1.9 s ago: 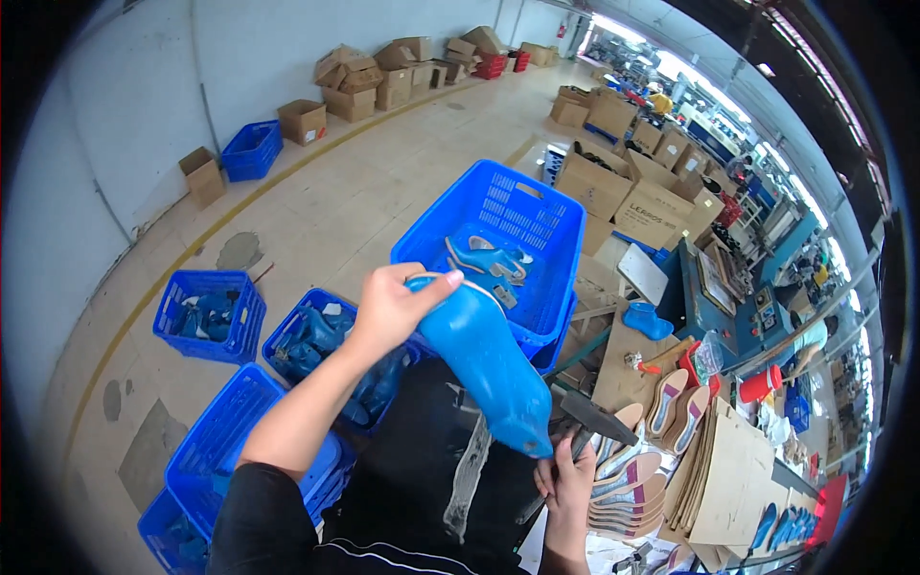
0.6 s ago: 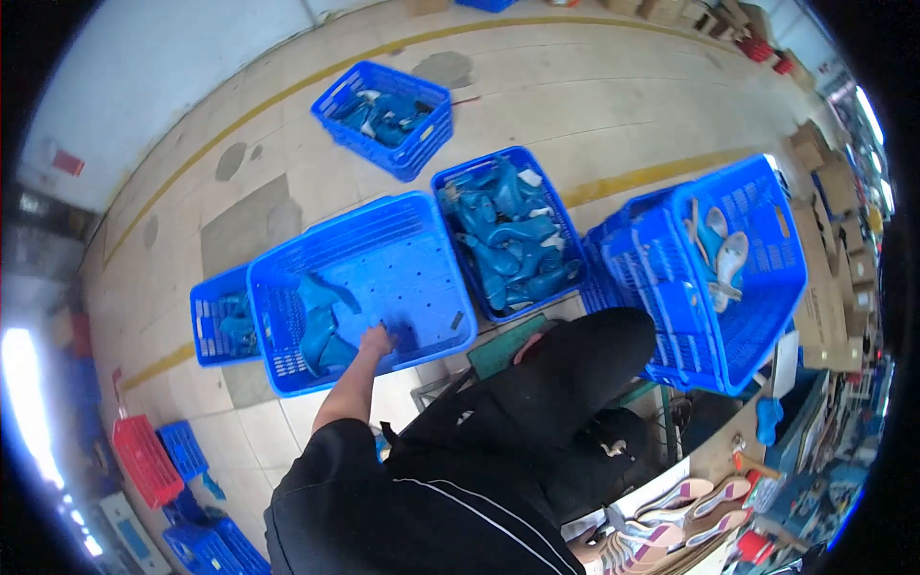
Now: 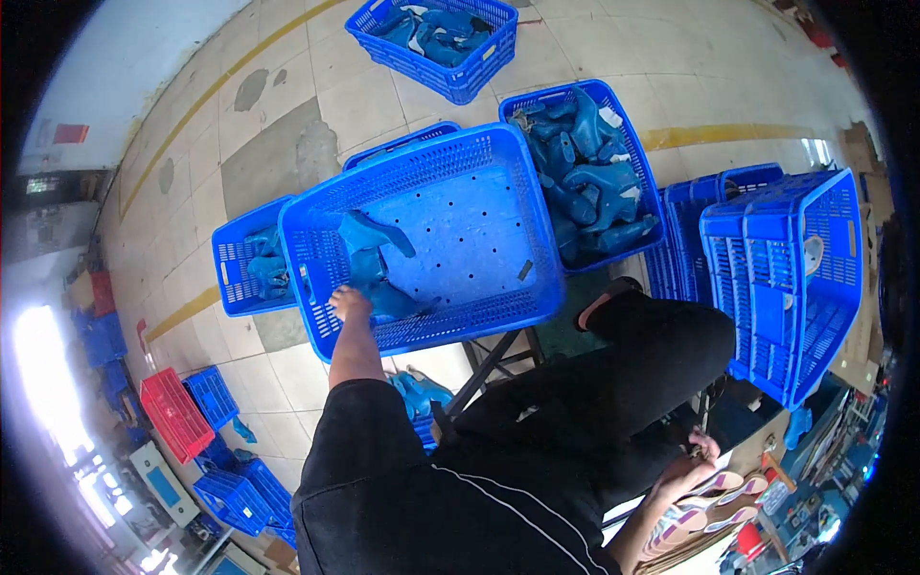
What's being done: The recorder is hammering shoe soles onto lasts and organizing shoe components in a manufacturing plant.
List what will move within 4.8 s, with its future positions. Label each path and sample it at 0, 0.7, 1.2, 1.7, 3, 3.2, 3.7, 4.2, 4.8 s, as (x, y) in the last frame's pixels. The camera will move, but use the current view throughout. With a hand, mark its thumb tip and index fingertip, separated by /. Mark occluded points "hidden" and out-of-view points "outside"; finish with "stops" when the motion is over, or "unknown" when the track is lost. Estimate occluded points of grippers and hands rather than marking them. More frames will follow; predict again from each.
blue shoe last: (391, 302) (394, 282) (514, 262) (666, 364) (723, 478) (725, 480) (734, 497) (722, 489) (717, 477)
left hand: (365, 298)/(339, 288) (395, 294)/(386, 278) (473, 309)/(481, 236) (586, 400)/(629, 316) (679, 464)/(712, 479) (680, 469)/(707, 487) (696, 488)/(713, 506) (684, 479)/(698, 501) (657, 477)/(741, 419)
right hand: (714, 469)/(703, 439) (716, 450)/(700, 456) (715, 441)/(694, 454) (695, 435)/(678, 437) (675, 537)/(687, 501) (674, 533)/(685, 498) (679, 526)/(687, 496) (684, 491)/(691, 483) (687, 490)/(697, 498)

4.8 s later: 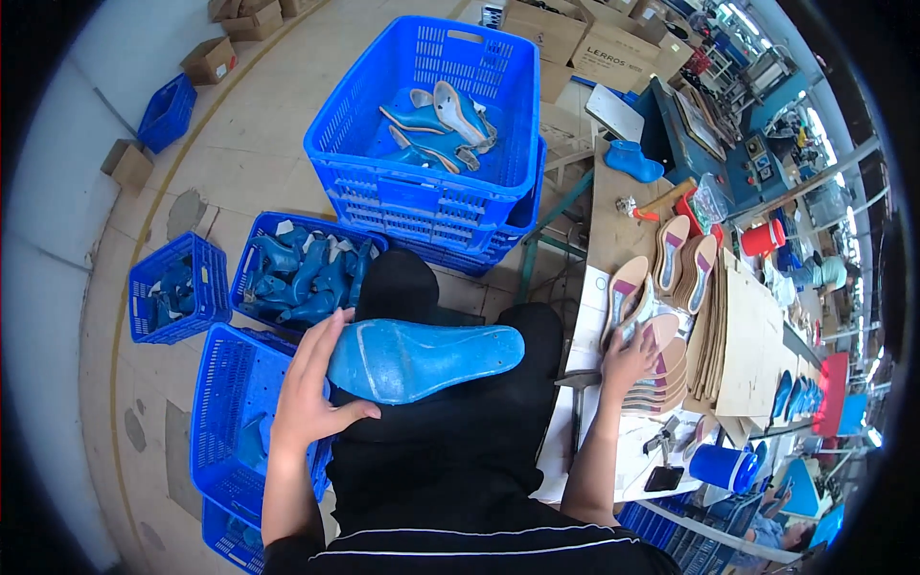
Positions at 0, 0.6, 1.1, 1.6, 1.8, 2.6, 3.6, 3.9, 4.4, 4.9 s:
blue shoe last: (420, 358) (426, 354) (422, 357) (412, 355) (409, 359) (414, 338) (423, 340) (429, 338) (433, 339) (441, 340)
tan insole with metal plate: (647, 339) (647, 341) (653, 357) (644, 336) (662, 336) (402, 367) (425, 365) (429, 362) (430, 366) (432, 373)
left hand: (385, 417)/(347, 315) (392, 411)/(354, 310) (400, 415)/(370, 317) (398, 414)/(367, 317) (400, 414)/(360, 313) (381, 407)/(378, 328) (381, 403)/(409, 355) stops
right hand: (614, 332)/(636, 319) (597, 369)/(633, 341) (621, 380)/(642, 353) (620, 360)/(624, 328) (658, 336)/(679, 323) (489, 382)/(497, 327) (522, 370)/(498, 324) (522, 370)/(497, 328) (538, 355)/(501, 326) (525, 380)/(510, 318)

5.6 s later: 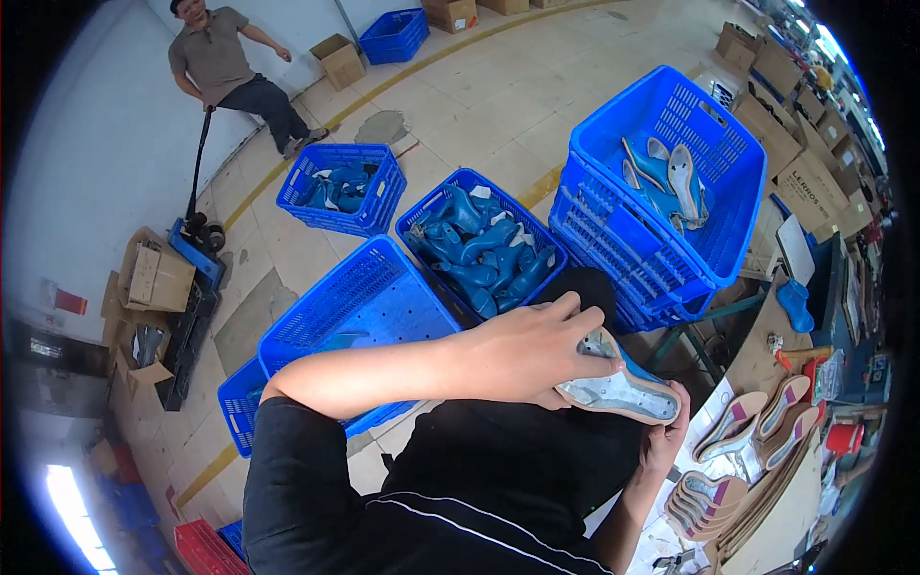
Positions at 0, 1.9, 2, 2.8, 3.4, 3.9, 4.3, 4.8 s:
left hand: (558, 398)/(615, 368) (538, 390)/(607, 363) stops
right hand: (657, 433)/(670, 381) (678, 413)/(656, 381) (677, 413)/(656, 382) (679, 416)/(665, 368) (635, 434)/(657, 382) (660, 433)/(658, 387) (672, 407)/(652, 383) (677, 397)/(654, 382)

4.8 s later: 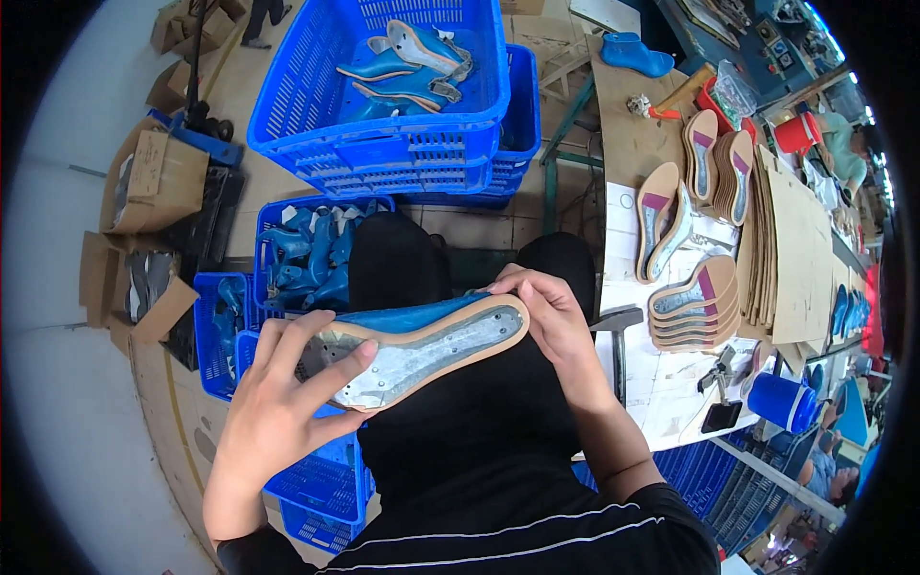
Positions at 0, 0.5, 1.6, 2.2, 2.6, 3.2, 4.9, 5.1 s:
blue shoe last: (410, 323) (408, 325) (410, 341) (403, 334) (413, 327) (431, 324) (455, 302) (457, 300)
black hammer: (618, 333) (618, 333) (618, 333) (618, 333) (618, 333) (618, 331) hidden (561, 350)
tan insole with metal plate: (417, 355) (416, 356) (419, 377) (405, 368) (424, 360) (443, 350) (475, 324) (478, 323)
right hand: (526, 287)/(488, 290) (529, 302)/(490, 292) (531, 312)/(493, 303) (548, 307)/(500, 266) (514, 367)/(493, 287) (609, 359)/(635, 345) unknown

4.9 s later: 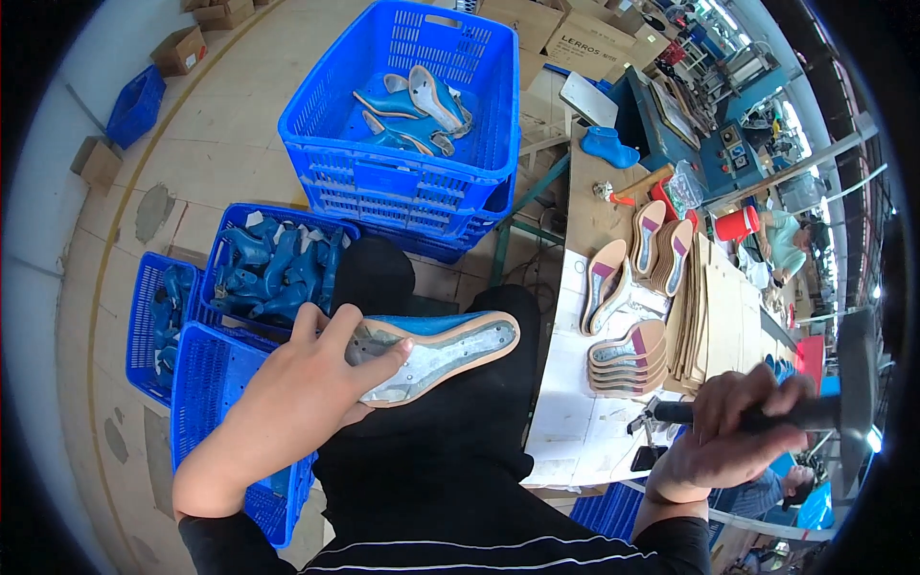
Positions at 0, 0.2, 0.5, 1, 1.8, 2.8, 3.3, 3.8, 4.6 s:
blue shoe last: (428, 329) (431, 327) (433, 330) (440, 320) (448, 327) (394, 98) stops
black hammer: (827, 410) (541, 362) (781, 376) (577, 344) (540, 340) (579, 404) (585, 395) (595, 395) (578, 402)
tan insole with metal plate: (433, 356) (436, 356) (436, 359) (440, 345) (427, 221) (380, 111) stops
blue shoe last: hidden hidden hidden hidden hidden hidden (225, 456) (252, 444) (245, 466)
left hand: (360, 407)/(404, 358) (362, 403)/(409, 355) (362, 401)/(408, 352) (356, 389)/(405, 342) (385, 278)/(363, 256) (325, 105)/(296, 93) (282, 393)/(260, 381) (253, 420)/(233, 416) (272, 451)/(264, 440)
right hand: (789, 430)/(754, 393) (574, 405)/(593, 394) (722, 403)/(709, 382) (546, 377)/(553, 371) (526, 375)/(521, 381) (566, 406)/(562, 422) (581, 396)/(576, 419) (590, 402)/(582, 420) (566, 417)/(582, 422)

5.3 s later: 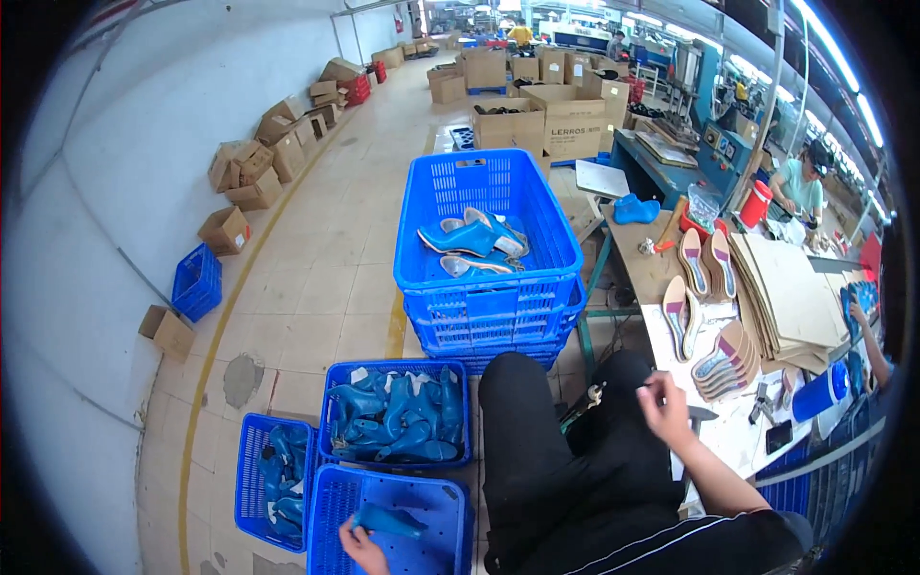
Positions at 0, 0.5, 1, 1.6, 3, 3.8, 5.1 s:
blue shoe last: (388, 522) (623, 355) (619, 328) (598, 334) (593, 310) (609, 299) (622, 321)
tan insole with metal plate: (693, 325) (693, 325) (693, 325) (693, 325) (693, 325) (685, 286) (556, 354)
left hand: (361, 526)/(360, 520) (439, 424)/(416, 419) (499, 394)/(512, 349) (452, 430)/(462, 371) (490, 337)/(504, 341) (520, 354)/(496, 340) (516, 426)/(500, 362)
right hand: (640, 392)/(647, 390) (569, 410)/(556, 355) (599, 407)/(603, 380) (664, 371)/(669, 350) (681, 364)/(691, 341) (704, 339)/(695, 328) (630, 382)/(624, 345)

